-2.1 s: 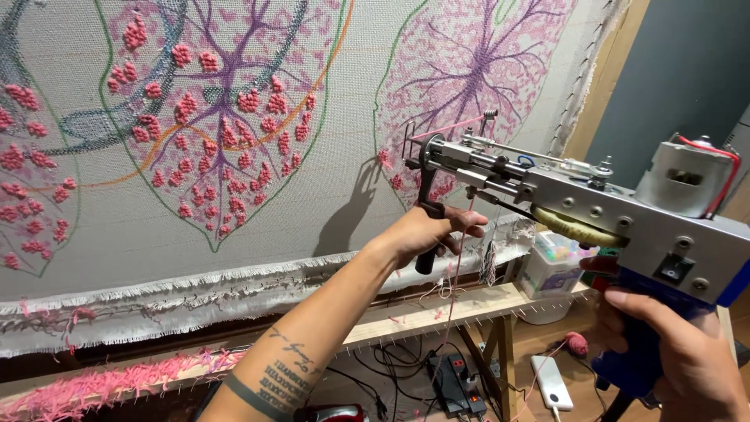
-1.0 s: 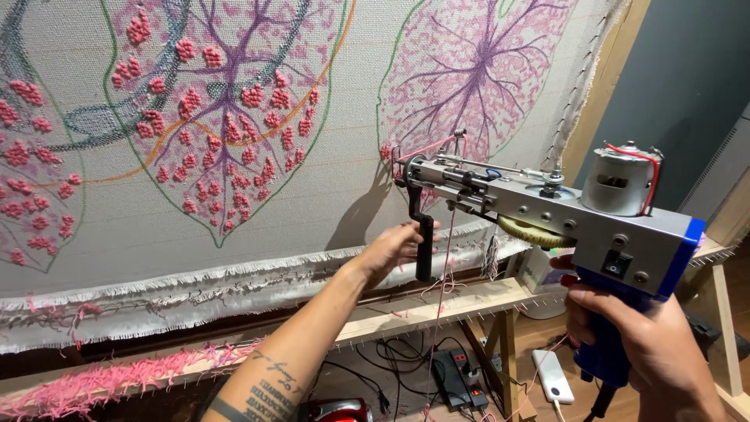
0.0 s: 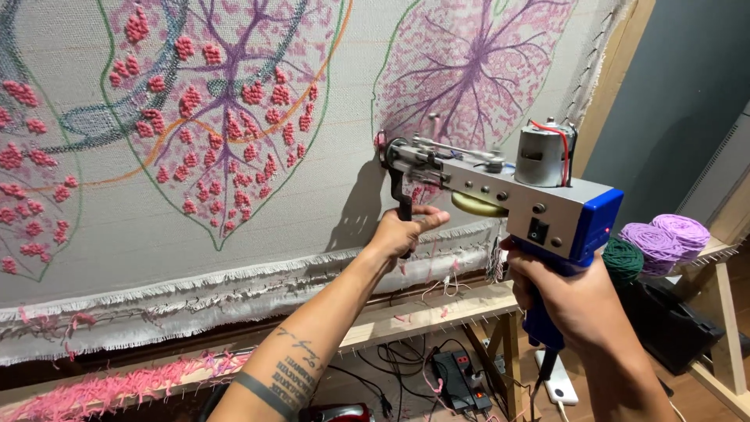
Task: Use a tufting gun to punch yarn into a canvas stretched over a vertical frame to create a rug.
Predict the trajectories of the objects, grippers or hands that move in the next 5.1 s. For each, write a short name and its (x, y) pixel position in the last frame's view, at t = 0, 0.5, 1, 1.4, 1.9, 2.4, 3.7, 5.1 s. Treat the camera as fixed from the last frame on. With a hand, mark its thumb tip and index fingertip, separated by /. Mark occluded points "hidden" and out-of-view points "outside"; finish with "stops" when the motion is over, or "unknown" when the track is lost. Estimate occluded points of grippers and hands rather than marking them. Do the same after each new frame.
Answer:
blue and silver tufting gun: (512, 202) (546, 204) (617, 234) (575, 238) (526, 227) (518, 213) (652, 242) (576, 244)
pink yarn strand: (429, 213) (442, 213) (465, 240) (452, 249) (430, 235) (425, 217) (490, 238) (454, 249)
left hand: (444, 217)/(437, 217) (447, 222)/(455, 202) (469, 246)/(477, 251) (460, 258)/(467, 256) (448, 232)/(450, 234) (435, 217)/(441, 218) (445, 216)/(429, 224) (462, 251)/(460, 238)
right hand: (516, 260)/(517, 254) (545, 265)/(545, 256) (609, 305)/(610, 297) (581, 306)/(577, 295) (525, 286)/(527, 280) (506, 269)/(509, 269) (643, 313)/(627, 316) (584, 310)/(581, 293)

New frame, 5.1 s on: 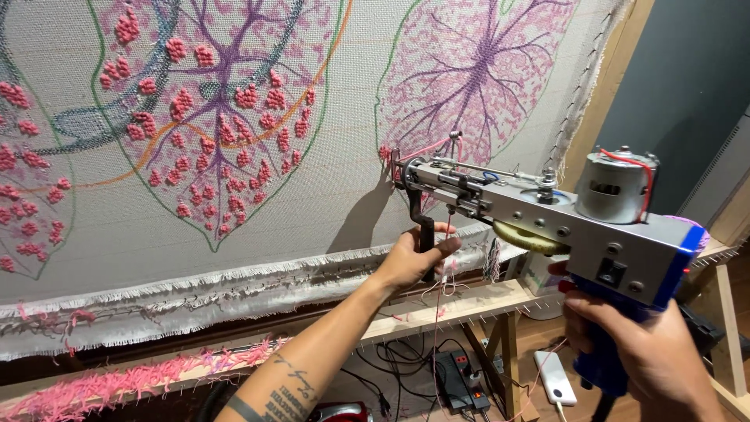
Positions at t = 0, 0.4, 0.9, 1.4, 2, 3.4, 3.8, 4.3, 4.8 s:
blue and silver tufting gun: (568, 237) (574, 237) (522, 229) (504, 225) (528, 208) (569, 236) (541, 222) (537, 198) (558, 198)
pink yarn strand: (448, 243) (452, 242) (435, 234) (435, 235) (438, 216) (467, 248) (465, 233) (449, 206) (462, 200)
left hand: (455, 245)/(453, 231) (463, 240)/(468, 242) (439, 230)/(436, 231) (416, 227)/(412, 226) (429, 219)/(427, 216) (472, 244)/(477, 248) (462, 216)/(464, 216) (460, 199)/(459, 203) (468, 198)/(468, 189)
right hand: (575, 302)/(573, 285) (581, 303)/(579, 288) (522, 295)/(521, 289) (486, 281)/(490, 279) (514, 268)/(517, 266) (577, 305)/(576, 298) (546, 285)/(544, 276) (539, 262)/(539, 255) (559, 264)/(556, 253)

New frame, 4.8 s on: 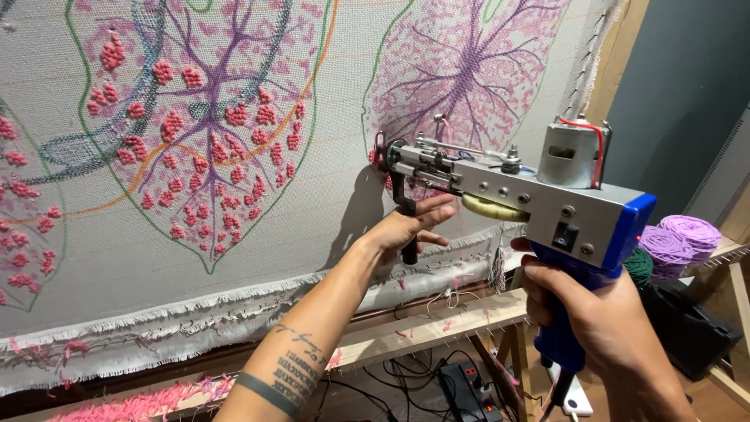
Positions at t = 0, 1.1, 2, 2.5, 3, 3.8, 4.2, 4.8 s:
blue and silver tufting gun: (532, 205) (671, 239) (647, 236) (620, 235) (606, 268) (636, 254) (633, 246) (620, 246)
pink yarn strand: (439, 211) (490, 239) (490, 235) (479, 240) (449, 264) (465, 253) (459, 251) (464, 257)
left hand: (447, 208)/(450, 200) (494, 237)/(504, 241) (361, 180)/(362, 174) (387, 215)/(380, 213) (449, 263)/(464, 254) (463, 252)/(477, 251) (458, 247)/(472, 244) (469, 251)/(478, 250)
right hand: (531, 271)/(530, 260) (662, 317)/(631, 298) (639, 314)/(628, 306) (624, 314)/(611, 305) (614, 323)/(585, 303) (631, 308)/(594, 296) (627, 306)/(598, 283) (621, 317)/(608, 301)

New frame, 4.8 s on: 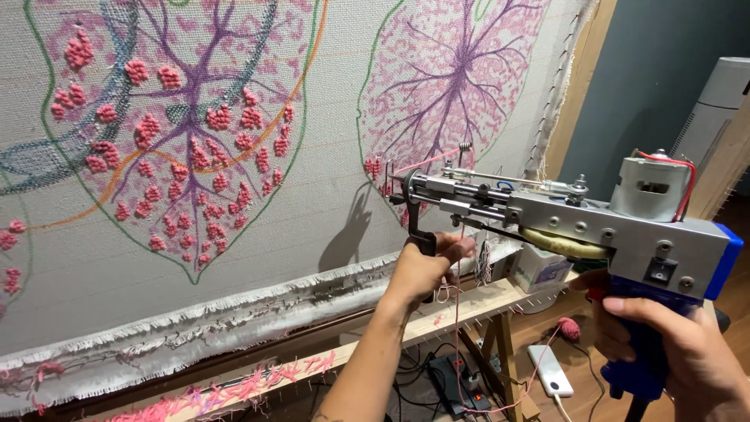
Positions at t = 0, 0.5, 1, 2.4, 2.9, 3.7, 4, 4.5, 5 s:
blue and silver tufting gun: (607, 237) (580, 241) (537, 228) (599, 245) (659, 243) (616, 266) (617, 266) (622, 260) (619, 247)
pink yarn strand: (459, 252) (455, 248) (442, 245) (483, 245) (520, 243) (485, 264) (479, 265) (478, 266) (468, 279)
left hand: (465, 246)/(471, 245) (465, 241)/(456, 234) (427, 222)/(425, 232) (462, 240)/(475, 238) (367, 172)/(394, 172) (476, 253)/(479, 244) (471, 248)/(472, 248) (476, 251)/(482, 260) (480, 262)/(482, 260)
right hand: (611, 302)/(596, 288) (594, 315)/(590, 310) (549, 297)/(541, 277) (597, 324)/(583, 303) (648, 325)/(635, 328) (628, 344)/(599, 309) (635, 349)/(600, 316) (651, 344)/(621, 317) (652, 331)/(616, 299)

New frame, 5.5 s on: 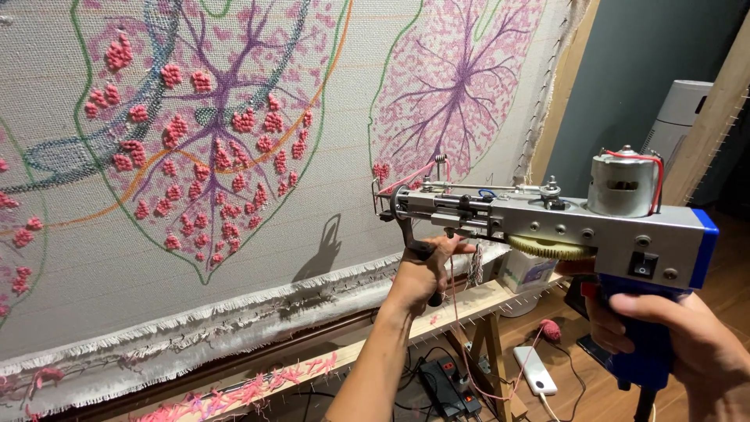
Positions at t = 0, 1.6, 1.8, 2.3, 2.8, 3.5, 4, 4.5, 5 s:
blue and silver tufting gun: (587, 236) (571, 224) (574, 226) (592, 214) (614, 241) (581, 233) (529, 220) (525, 203) (566, 211)
pink yarn strand: (451, 258) (431, 259) (421, 260) (436, 260) (460, 260) (446, 253) (426, 237) (425, 224) (453, 232)
left hand: (452, 236)/(463, 249) (418, 224)/(433, 231) (418, 226)/(433, 237) (437, 222)/(449, 224) (476, 234)/(473, 228) (463, 226)/(454, 220) (434, 214)/(430, 215) (429, 208)/(430, 208) (453, 217)/(462, 214)
right hand: (615, 299)/(587, 278) (655, 9)/(625, 22) (558, 118)/(537, 111) (718, 233)/(687, 225) (615, 300)/(613, 302) (580, 289)/(582, 294) (523, 268)/(526, 273) (515, 252)/(519, 257) (568, 267)/(562, 262)

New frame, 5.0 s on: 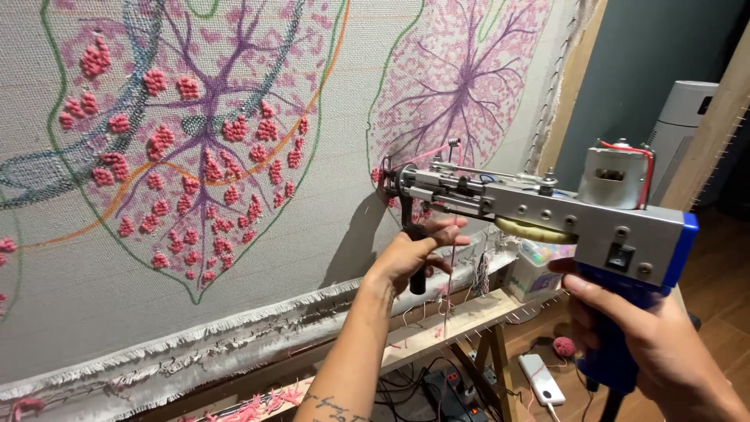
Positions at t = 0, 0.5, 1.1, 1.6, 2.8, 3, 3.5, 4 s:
blue and silver tufting gun: (572, 223) (648, 245) (623, 250) (615, 249) (513, 213) (514, 210) (550, 216) (624, 233)
pink yarn strand: (454, 244) (485, 252) (473, 262) (467, 263) (427, 242) (424, 236) (445, 245) (470, 248)
left hand: (452, 228)/(462, 224) (487, 253)/(489, 256) (482, 255)/(483, 262) (474, 250)/(484, 252) (439, 220)/(435, 219) (439, 217)/(437, 216) (453, 221)/(458, 218) (484, 250)/(477, 252)
right hand: (575, 283)/(569, 276) (640, 305)/(630, 312) (630, 321)/(609, 311) (620, 323)/(628, 335) (525, 275)/(512, 269) (523, 271)/(514, 265) (564, 286)/(555, 279) (633, 310)/(610, 291)

